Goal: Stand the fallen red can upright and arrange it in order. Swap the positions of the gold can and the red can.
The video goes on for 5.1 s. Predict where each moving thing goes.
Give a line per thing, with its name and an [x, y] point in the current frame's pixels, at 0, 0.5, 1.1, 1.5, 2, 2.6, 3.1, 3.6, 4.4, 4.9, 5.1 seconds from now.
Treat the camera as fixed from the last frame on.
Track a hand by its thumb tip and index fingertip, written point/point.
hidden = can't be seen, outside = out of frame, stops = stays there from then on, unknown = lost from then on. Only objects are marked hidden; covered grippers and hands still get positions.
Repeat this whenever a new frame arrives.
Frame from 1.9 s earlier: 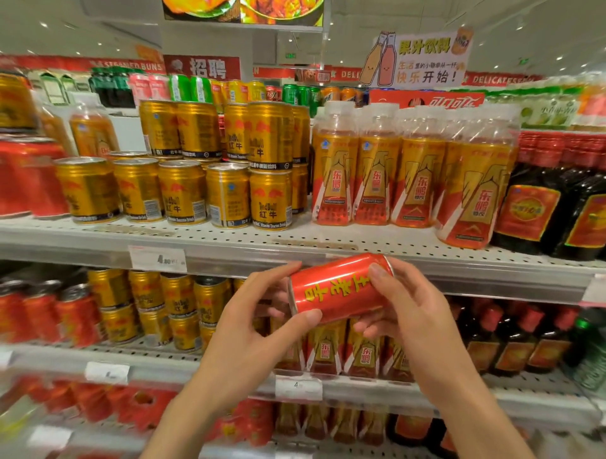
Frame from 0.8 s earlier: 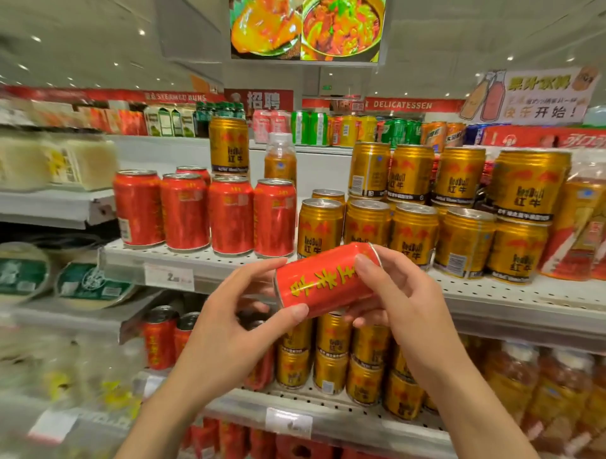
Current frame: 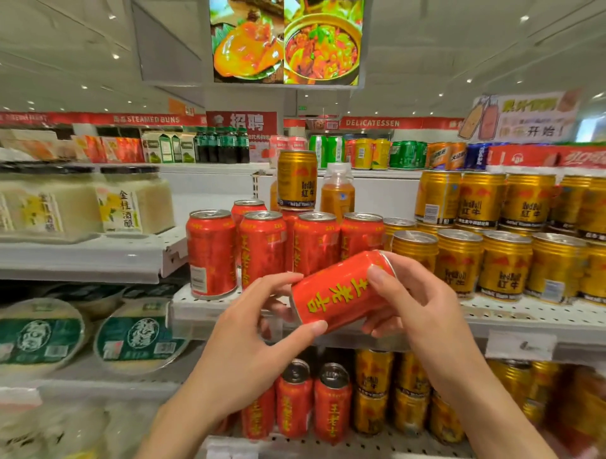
red herbal tea can: [344, 291] [368, 274] [377, 268] [361, 261] [356, 254] stops
gold Red Bull can: [297, 179] [297, 179] [297, 179] [298, 181] [297, 182] [298, 182] [299, 177] [300, 153] [369, 282] [587, 378] outside
left hand: [321, 331]/[308, 280] [359, 318]/[338, 272] [310, 208]/[299, 185] [312, 190]/[281, 144] [308, 187]/[280, 143] [299, 191]/[285, 160] [299, 187]/[295, 159] [291, 165]/[285, 124] [348, 305]/[354, 253] [557, 390]/[544, 353] [567, 377]/[556, 344]
right hand: [374, 276]/[369, 253] [389, 249]/[390, 226] [362, 234]/[373, 208] [339, 229]/[356, 211] [339, 236]/[352, 207] [316, 181]/[322, 165] [306, 171]/[312, 158] [311, 152]/[316, 131] [381, 292]/[387, 245] outside outside

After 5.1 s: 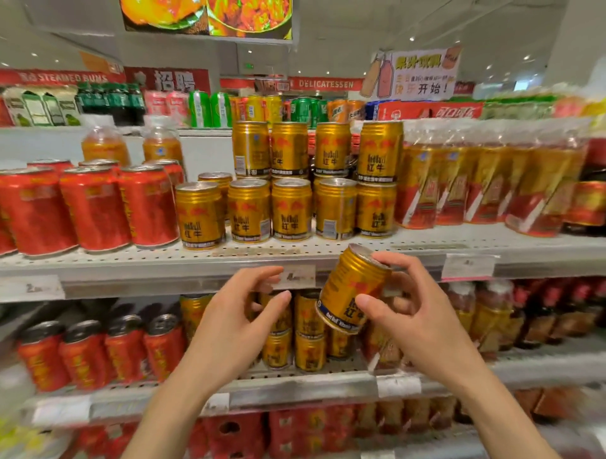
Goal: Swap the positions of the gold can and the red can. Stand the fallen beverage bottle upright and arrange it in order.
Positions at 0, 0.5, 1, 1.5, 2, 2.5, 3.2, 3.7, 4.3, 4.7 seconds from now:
gold Red Bull can: [353, 289] [371, 294] [355, 216] [324, 149] [292, 153] stops
left hand: [286, 296]/[288, 270] [286, 302]/[287, 279] [282, 265]/[284, 248] [280, 262]/[285, 254] [278, 262]/[285, 252] [275, 269]/[282, 253] [276, 322]/[279, 307] [243, 325]/[247, 311] [91, 314]/[95, 304] outside/[9, 233]
right hand: [361, 299]/[373, 261] [376, 306]/[392, 268] [358, 224]/[376, 182] [315, 146]/[336, 112] [284, 148]/[303, 105] [304, 164]/[317, 130] [363, 325]/[360, 315] [336, 326]/[333, 319] [194, 324]/[188, 319] [130, 250]/[128, 247]

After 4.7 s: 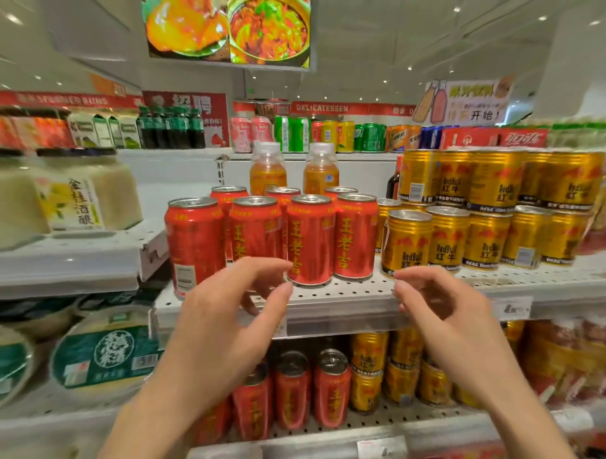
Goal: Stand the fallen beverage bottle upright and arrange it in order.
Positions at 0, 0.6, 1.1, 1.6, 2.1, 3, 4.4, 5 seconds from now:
amber energy drink bottle: [321, 174] [321, 174] [321, 174] [319, 172] [341, 143] [367, 207] outside outside
left hand: [290, 290]/[296, 269] [287, 214]/[274, 201] [289, 211]/[276, 198] [288, 210]/[274, 196] [288, 210]/[274, 195] [308, 238]/[283, 178] outside outside
right hand: [398, 285]/[392, 281] [343, 197]/[348, 200] [311, 159]/[325, 129] [304, 180]/[323, 133] [336, 122]/[389, 91] [407, 182]/[406, 188] outside outside

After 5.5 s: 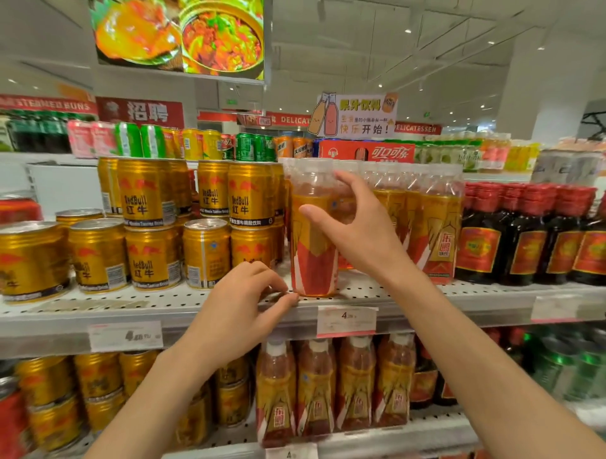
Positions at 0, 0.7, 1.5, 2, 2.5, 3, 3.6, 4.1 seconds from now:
amber energy drink bottle: [313, 232] [317, 230] [326, 226] stops
left hand: [299, 294]/[288, 293] [285, 298]/[277, 295] [169, 418]/[175, 408] [101, 437]/[109, 425] outside outside outside outside
right hand: [304, 204]/[335, 167] [306, 243]/[342, 209] [273, 422]/[275, 409] [226, 434]/[225, 424] [68, 434]/[74, 424] outside outside outside

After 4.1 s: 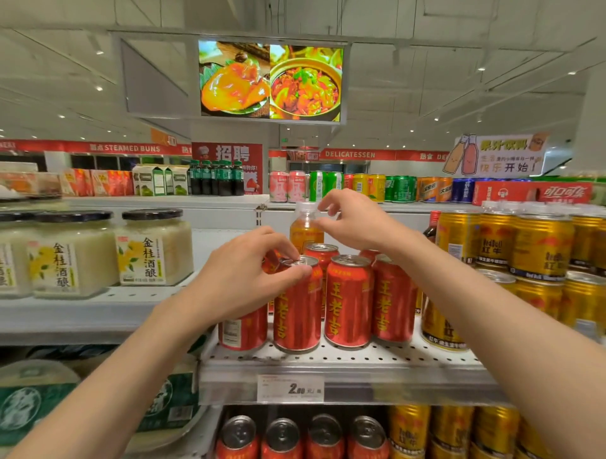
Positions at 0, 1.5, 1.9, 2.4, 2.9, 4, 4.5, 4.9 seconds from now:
amber energy drink bottle: [307, 232] [368, 211] [375, 280] [484, 405] outside outside outside outside
left hand: [314, 266]/[300, 261] [318, 235]/[297, 192] [313, 304]/[293, 239] [469, 458]/[426, 377] outside outside outside outside
right hand: [312, 217]/[319, 207] [405, 189]/[402, 198] [428, 267]/[417, 261] [580, 411]/[541, 385] outside outside outside outside

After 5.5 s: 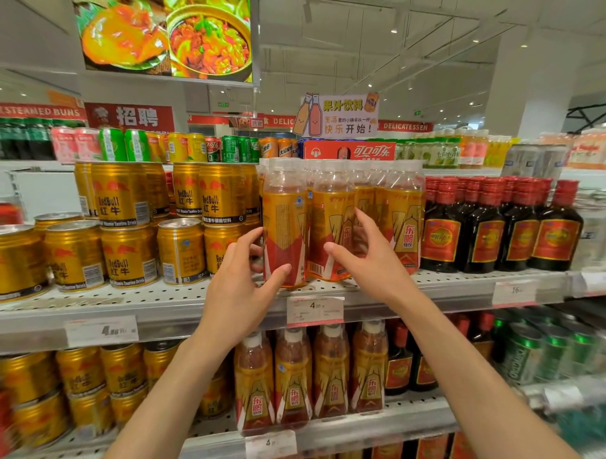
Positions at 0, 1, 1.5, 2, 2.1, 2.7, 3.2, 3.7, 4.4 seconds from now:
amber energy drink bottle: [284, 227] [287, 224] [295, 225] [292, 225] [291, 225] [294, 226] [301, 225] [296, 226] [295, 225]
left hand: [288, 263]/[261, 223] [299, 325]/[293, 301] [312, 260]/[275, 227] [311, 249]/[263, 213] [309, 250]/[264, 212] [304, 253]/[272, 212] [301, 249]/[275, 207] [299, 250]/[272, 204] [309, 248]/[270, 206]
right hand: [326, 242]/[356, 202] [399, 320]/[399, 304] [389, 232]/[436, 192] [381, 234]/[428, 190] [379, 237]/[427, 193] [325, 246]/[359, 204] [338, 244]/[363, 207] [334, 242]/[355, 213] [378, 238]/[385, 225]

